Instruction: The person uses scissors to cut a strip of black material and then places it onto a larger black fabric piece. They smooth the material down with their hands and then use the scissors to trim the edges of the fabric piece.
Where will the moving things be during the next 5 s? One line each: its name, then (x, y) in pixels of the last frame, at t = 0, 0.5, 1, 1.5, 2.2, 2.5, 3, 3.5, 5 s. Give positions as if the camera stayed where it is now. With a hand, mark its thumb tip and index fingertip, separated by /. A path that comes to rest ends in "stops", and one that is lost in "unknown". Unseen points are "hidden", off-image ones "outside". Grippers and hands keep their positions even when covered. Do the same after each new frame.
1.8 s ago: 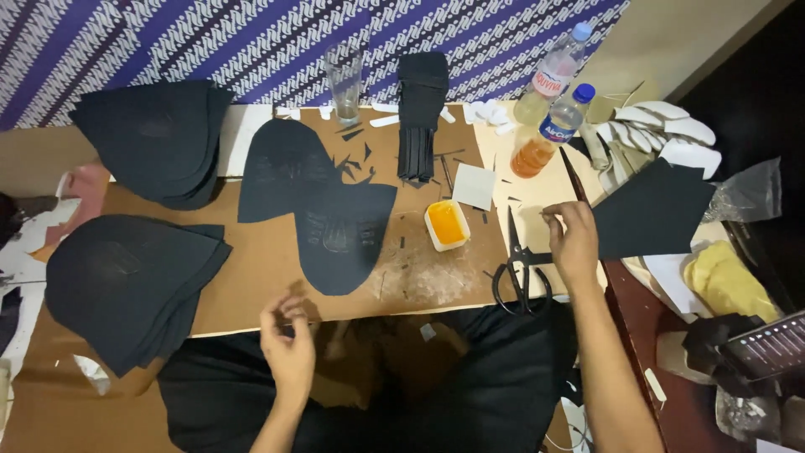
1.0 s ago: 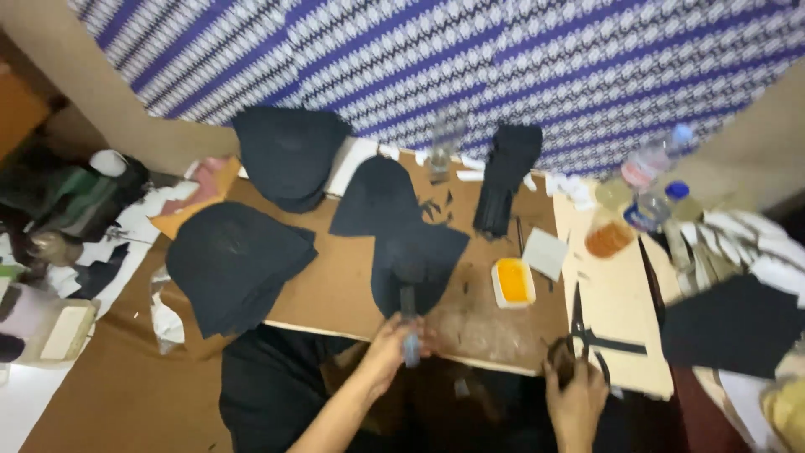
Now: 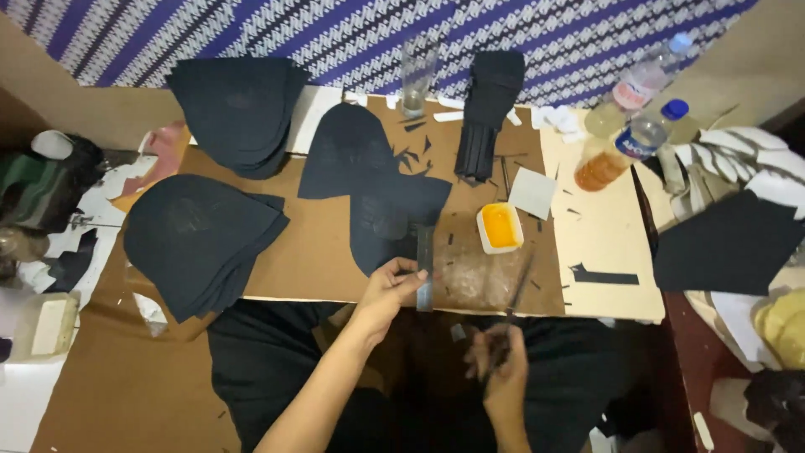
large black scissors: (507, 321) (490, 287) (445, 359) (444, 357) (466, 360) (447, 361) (442, 348) stops
glossy black strip: (424, 268) (439, 266) (428, 238) (400, 226) (416, 231) (422, 240) (433, 252) stops
left hand: (425, 273)/(418, 273) (434, 307)/(443, 281) (424, 272)/(428, 246) (416, 267)/(419, 260) (418, 261)/(427, 259) (420, 273)/(421, 256) (432, 286)/(439, 263) stops
right hand: (480, 335)/(487, 338) (444, 303)/(467, 309) (435, 368)/(423, 365) (444, 369)/(418, 375) (462, 383)/(438, 371) (435, 377)/(428, 374) (426, 362)/(423, 368) (427, 356)/(424, 369) (422, 360)/(423, 375)

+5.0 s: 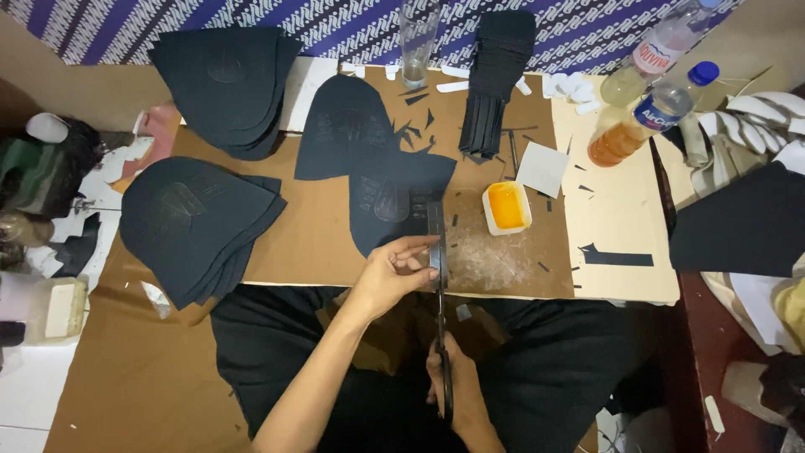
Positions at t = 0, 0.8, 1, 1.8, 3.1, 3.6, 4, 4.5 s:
large black scissors: (441, 332) (446, 327) (447, 326) (453, 318) (458, 309) (460, 307) (461, 302) (488, 294)
glossy black strip: (435, 239) (443, 248) (444, 248) (451, 251) (455, 261) (455, 264) (456, 263) (434, 236)
left hand: (437, 275)/(440, 243) (442, 273)/(444, 237) (443, 272)/(445, 238) (450, 263)/(452, 229) (455, 258)/(457, 225) (456, 260)/(457, 226) (457, 257)/(458, 226) (435, 231)/(424, 201)
right hand: (424, 347)/(426, 361) (432, 345)/(428, 358) (433, 340)/(433, 355) (441, 332)/(436, 344) (442, 321)/(440, 332) (446, 314)/(440, 316) (447, 306)/(441, 316) (470, 300)/(474, 289)

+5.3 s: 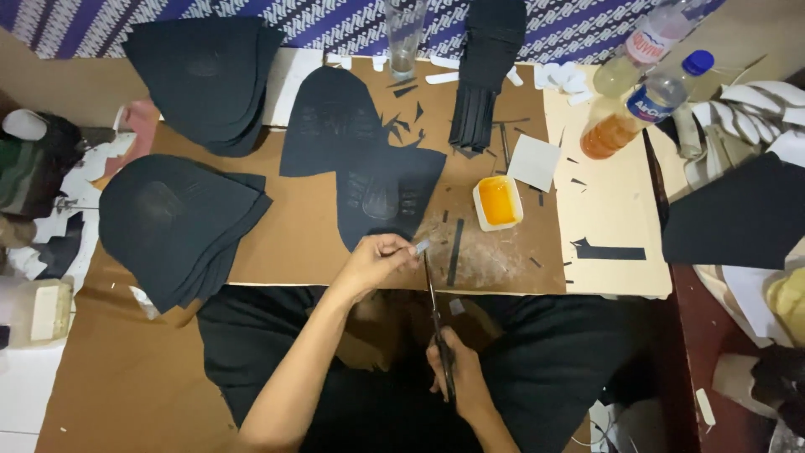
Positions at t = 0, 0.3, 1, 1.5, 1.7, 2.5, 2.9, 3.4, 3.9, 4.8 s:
large black scissors: (436, 323) (436, 322) (468, 283) (465, 285) (465, 284) (499, 222) (481, 255) (482, 264) (472, 270) (434, 320)
glossy black strip: (413, 253) (408, 265) (421, 275) (419, 274) (420, 274) (447, 250) (437, 236) (433, 239) (426, 225) (425, 223)
left hand: (414, 250)/(418, 256) (417, 251)/(421, 263) (422, 250)/(413, 256) (414, 228)/(427, 243) (425, 246)/(424, 246) (440, 299)/(447, 268) (423, 255)/(440, 239) (434, 267)/(439, 257) (427, 266)/(433, 242) (427, 256)/(431, 223)
right hand: (428, 343)/(431, 356) (423, 339)/(429, 351) (424, 309)/(437, 303) (421, 311)/(434, 307) (422, 311)/(436, 303) (448, 234)/(480, 231) (434, 275)/(460, 274) (431, 280)/(455, 282) (439, 285)/(447, 287) (422, 340)/(417, 344)

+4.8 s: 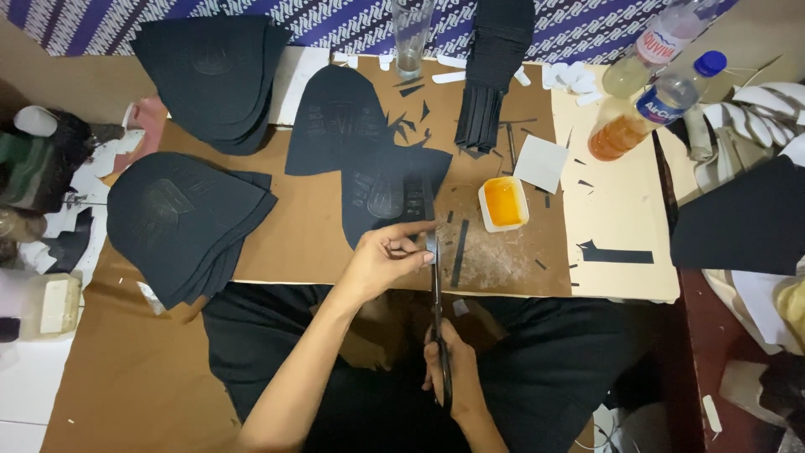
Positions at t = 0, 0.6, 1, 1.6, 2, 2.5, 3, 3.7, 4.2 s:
glossy black strip: (430, 224) (432, 221) (432, 222) (433, 225) (434, 226) (433, 229) (435, 234) (435, 248) (435, 260)

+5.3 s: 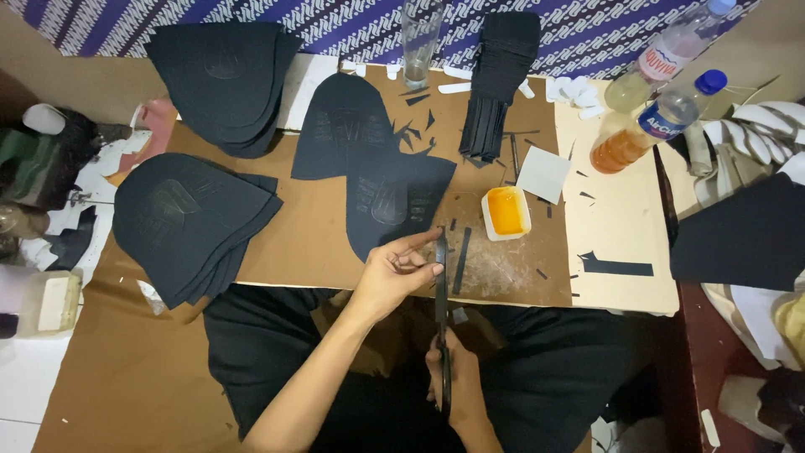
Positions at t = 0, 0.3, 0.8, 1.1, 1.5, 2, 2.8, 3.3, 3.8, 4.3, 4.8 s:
large black scissors: (444, 326) (445, 324) (446, 322) (445, 324) (446, 323) (457, 324) (489, 332) (515, 321) (511, 323) (516, 321) (474, 267)
glossy black strip: (440, 277) (441, 280) (442, 281) (442, 282) (441, 284) (428, 273) (446, 202) stops
left hand: (438, 267)/(440, 232) (440, 272)/(442, 237) (440, 274)/(441, 236) (441, 276)/(443, 240) (440, 276)/(443, 241) (425, 268)/(414, 223) (450, 249)/(447, 247) (438, 264)/(437, 251) (422, 267)/(434, 253) (424, 282)/(414, 292) (409, 284)/(415, 282)
right hand: (423, 343)/(426, 353) (428, 340)/(424, 347) (427, 340)/(428, 350) (427, 336)/(427, 350) (426, 333)/(429, 331) (441, 329)/(435, 351) (475, 337)/(464, 360) (500, 329)/(486, 343) (496, 330)/(482, 345) (500, 329)/(487, 341) (457, 300)/(479, 294)

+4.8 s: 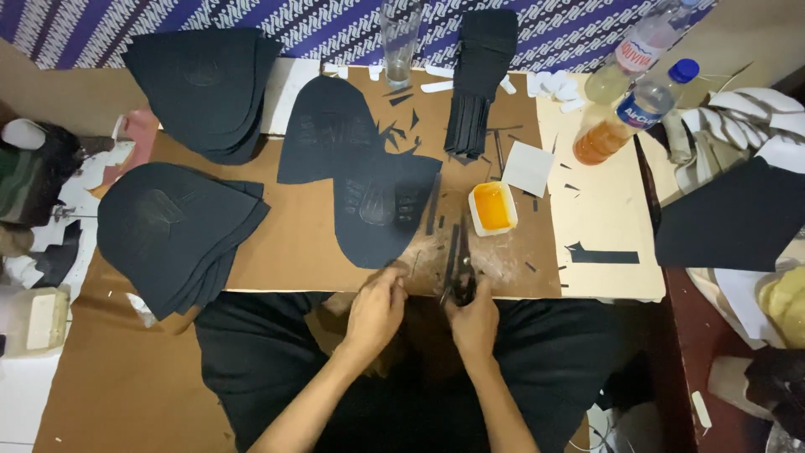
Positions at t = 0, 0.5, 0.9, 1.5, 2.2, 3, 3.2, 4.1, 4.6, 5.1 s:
large black scissors: (463, 262) (503, 293) (520, 313) (473, 329) (468, 325) (476, 323) (475, 323) (443, 340) (439, 334) (438, 329)
narrow black offcut strip: (452, 255) (446, 274) (451, 270) (432, 265) (435, 257) (434, 251) (431, 251) (405, 261) stops
left hand: (399, 281)/(406, 279) (444, 275)/(453, 282) (446, 263)/(455, 259) (431, 267)/(436, 275) (441, 261)/(433, 273) (443, 260)/(433, 271) (439, 257)/(437, 271) (417, 264)/(418, 278) stops
right hand: (448, 295)/(469, 288) (458, 295)/(472, 291) (457, 307)/(474, 311) (462, 341)/(448, 349) (462, 345)/(467, 361) (468, 337)/(478, 355) (467, 338)/(479, 356) (435, 358)/(436, 367) (427, 350)/(435, 360) (430, 346)/(435, 361)

